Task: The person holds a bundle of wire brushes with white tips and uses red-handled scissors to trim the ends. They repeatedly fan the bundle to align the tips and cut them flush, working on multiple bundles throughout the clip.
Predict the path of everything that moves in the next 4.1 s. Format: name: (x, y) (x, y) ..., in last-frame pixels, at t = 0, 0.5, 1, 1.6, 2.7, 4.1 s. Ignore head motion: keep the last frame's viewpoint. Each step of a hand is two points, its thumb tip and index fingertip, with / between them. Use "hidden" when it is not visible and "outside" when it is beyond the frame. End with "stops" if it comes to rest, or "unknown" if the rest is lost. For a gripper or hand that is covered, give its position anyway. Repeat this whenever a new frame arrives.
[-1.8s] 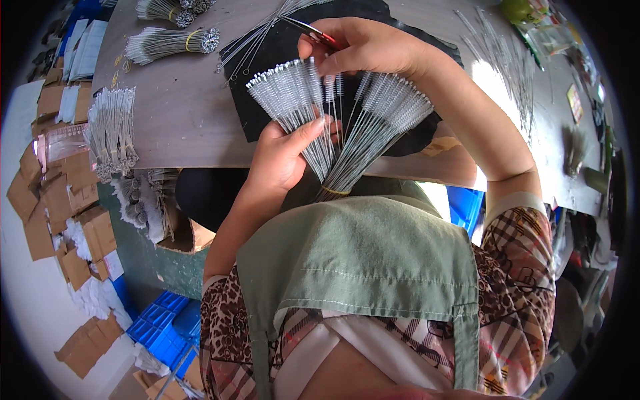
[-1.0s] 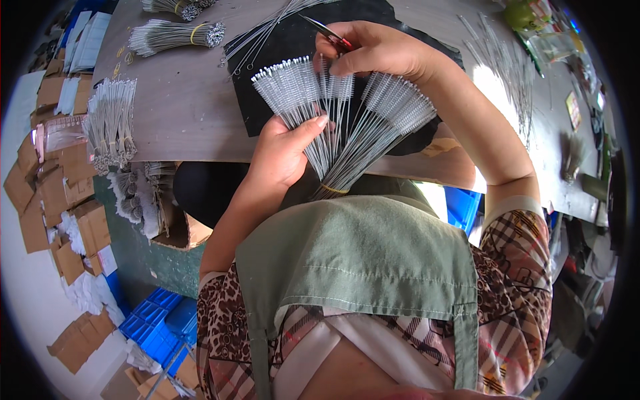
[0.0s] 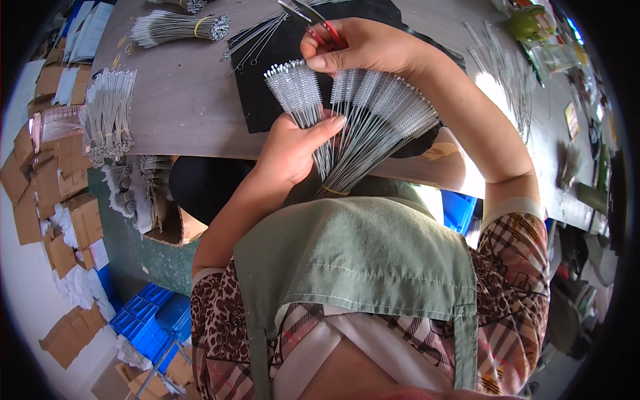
red-handled scissors: (316, 24) (329, 26) (333, 27) (318, 31) (330, 39) (300, 26)
left hand: (337, 120)/(332, 109) (322, 118)/(322, 112) (320, 120)/(322, 112) (330, 120)/(331, 110) (318, 118)/(321, 111) (307, 107)/(314, 99)
right hand: (308, 69)/(316, 64) (319, 71)/(317, 59) (321, 68)/(320, 58) (310, 47)/(323, 57) (320, 71)/(314, 62) (304, 64)/(304, 53)

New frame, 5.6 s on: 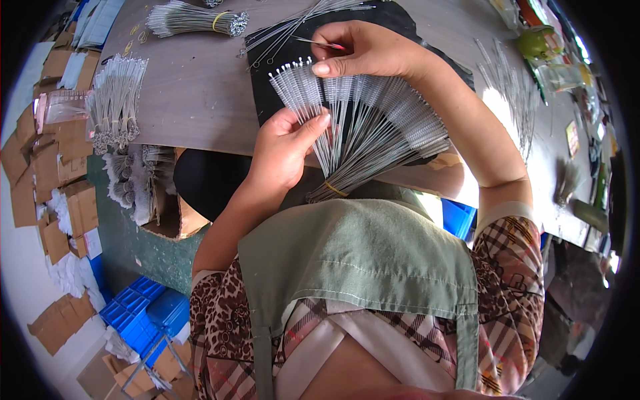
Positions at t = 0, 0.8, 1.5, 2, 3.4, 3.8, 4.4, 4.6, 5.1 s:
banded bundle of white-tipped wire brushes: (356, 124) (373, 117) (149, 174) (243, 265) hidden hidden hidden hidden hidden
banded bundle of white-tipped wire brushes: (196, 20) (196, 20) (196, 20) (167, 37) (252, 159) (267, 165) (266, 170) (266, 172) (263, 167)
red-handled scissors: (326, 44) (336, 24) hidden hidden hidden (346, 139) (340, 139) (338, 138) (338, 129)
left hand: (322, 115)/(326, 113) (372, 166)/(325, 99) (179, 211)/(167, 183) (247, 262)/(246, 263) (287, 167)/(276, 125) (293, 172)/(283, 140) (286, 169)/(276, 144) (286, 173)/(273, 145) (286, 170)/(256, 137)
right hand: (321, 79)/(323, 68) (319, 32)/(330, 44) outside (224, 31)/outside (323, 179)/(316, 125) (309, 185)/(292, 124) (309, 187)/(289, 131) (304, 185)/(287, 131) (310, 166)/(303, 123)

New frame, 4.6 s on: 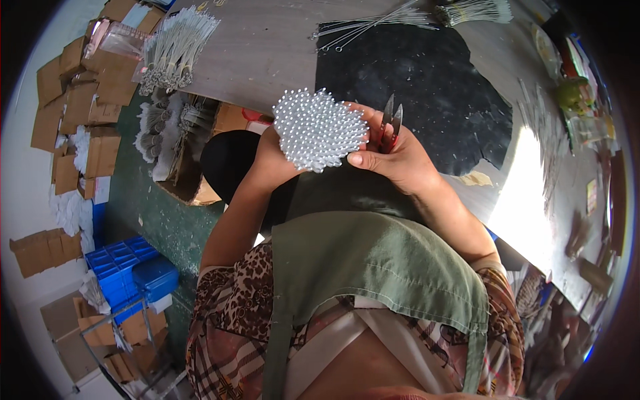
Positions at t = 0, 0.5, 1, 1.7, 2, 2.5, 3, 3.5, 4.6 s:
banded bundle of white-tipped wire brushes: (318, 132) (316, 127) (302, 108) (310, 106) (299, 118) (300, 125) (328, 137) (330, 140) (343, 149)
red-handled scissors: (390, 124) (391, 118) (396, 130) (391, 142) (412, 145) (403, 133) (398, 128) (390, 138) (408, 143)
left hand: (329, 150)/(323, 122) (330, 147)/(310, 109) (299, 112)/(271, 90) (299, 111)/(276, 90) (320, 139)/(309, 106) (325, 143)/(323, 118) (331, 169)/(316, 124) (331, 175)/(317, 127) (342, 182)/(330, 138)
right hand: (350, 157)/(344, 107) (357, 144)/(359, 106) (350, 149)/(345, 142) (369, 143)/(369, 145) (383, 158)/(394, 161) (371, 154)/(372, 127) (402, 139)/(406, 130) (390, 153)/(406, 134) (387, 153)/(385, 146)

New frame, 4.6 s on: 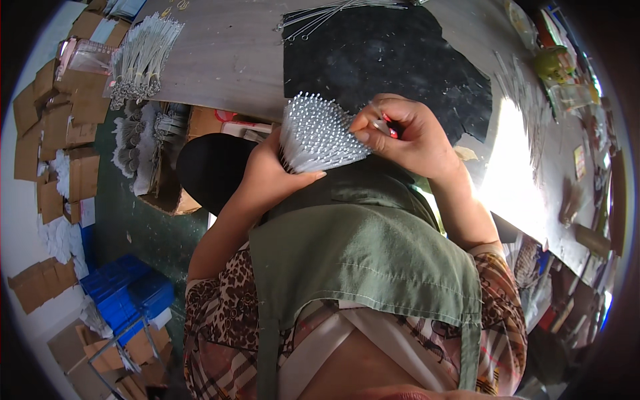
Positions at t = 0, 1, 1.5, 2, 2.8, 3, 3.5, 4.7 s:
banded bundle of white-tipped wire brushes: (318, 138) (326, 132) (332, 125) (324, 130) (304, 131) (307, 132) (309, 134) (299, 118)
red-handled scissors: (385, 124) (375, 146) (391, 112) (412, 72) (355, 77) (354, 77) (353, 79) hidden
left hand: (321, 172)/(304, 129) (330, 177)/(321, 123) (334, 166)/(325, 120) (335, 162)/(326, 116) (314, 158)/(316, 115) (315, 163)/(318, 117) (313, 165)/(318, 120) (306, 162)/(304, 124)
right hand: (364, 137)/(361, 129) (376, 131)/(368, 127) (380, 106)/(380, 107) (387, 74)/(385, 74) (355, 102)/(375, 81) (354, 101)/(376, 82) (355, 98)/(382, 86) (523, 20)/(519, 24)

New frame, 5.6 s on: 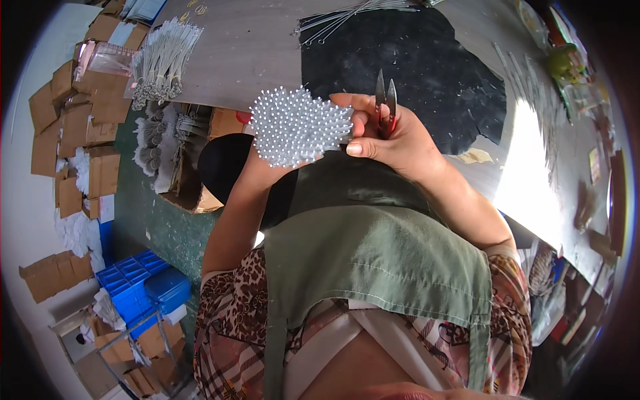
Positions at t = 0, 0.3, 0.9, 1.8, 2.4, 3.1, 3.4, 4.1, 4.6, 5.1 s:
banded bundle of white-tipped wire brushes: (298, 130) (298, 130) (301, 133) (297, 130) (296, 126) (301, 123) (301, 121) (304, 114) (306, 110) (315, 112)
red-handled scissors: (385, 105) (382, 105) (408, 97) (361, 119) (362, 116) (367, 105) (378, 86) (386, 81) (386, 47) (382, 45)
left hand: (320, 147)/(319, 119) (318, 154)/(314, 117) (332, 160)/(332, 116) (322, 159)/(319, 123) (325, 158)/(325, 120) (327, 150)/(327, 119) (325, 144)/(327, 110) (322, 130)/(324, 101) (319, 119)/(326, 94) (324, 114)/(332, 92)
right hand: (347, 149)/(340, 114) (344, 148)/(337, 99) (371, 111)/(361, 97) (365, 133)/(371, 137) (367, 129)/(372, 136) (360, 115)/(358, 105) (360, 97)/(360, 94) (350, 88)/(350, 82) (363, 63)/(363, 60) (354, 62)/(351, 47)

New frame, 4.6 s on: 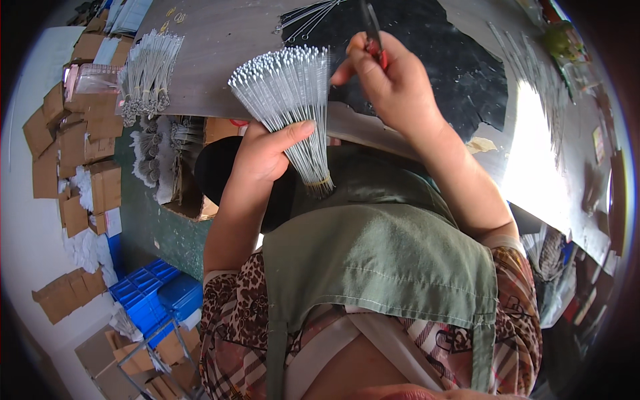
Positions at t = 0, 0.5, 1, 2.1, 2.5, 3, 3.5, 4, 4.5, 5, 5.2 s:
banded bundle of white-tipped wire brushes: (294, 114) (302, 117) (305, 117) (311, 116) (312, 118) (315, 117) (317, 122) stops
red-handled scissors: (373, 38) (368, 36) (347, 47) (350, 44) (354, 55) (367, 43) (352, 52) (354, 47) (354, 49) (358, 49) (362, 51)
left hand: (309, 123)/(314, 94) (312, 117)/(319, 92) (304, 115)/(322, 101) (321, 122)/(329, 99) (323, 125)/(329, 100) (324, 127)/(326, 97) (336, 132)/(324, 96) (326, 128)/(329, 102) (322, 124)/(332, 107) (324, 126)/(332, 109) (327, 129)/(331, 107)
right hand: (349, 58)/(349, 54) (339, 58)/(334, 42) (339, 65)/(338, 46) (356, 67)/(346, 42) (358, 64)/(336, 44) (357, 61)/(343, 54) (339, 75)/(332, 58) (353, 69)/(343, 51) (347, 73)/(333, 52) (346, 75)/(337, 55) (347, 77)/(340, 57)

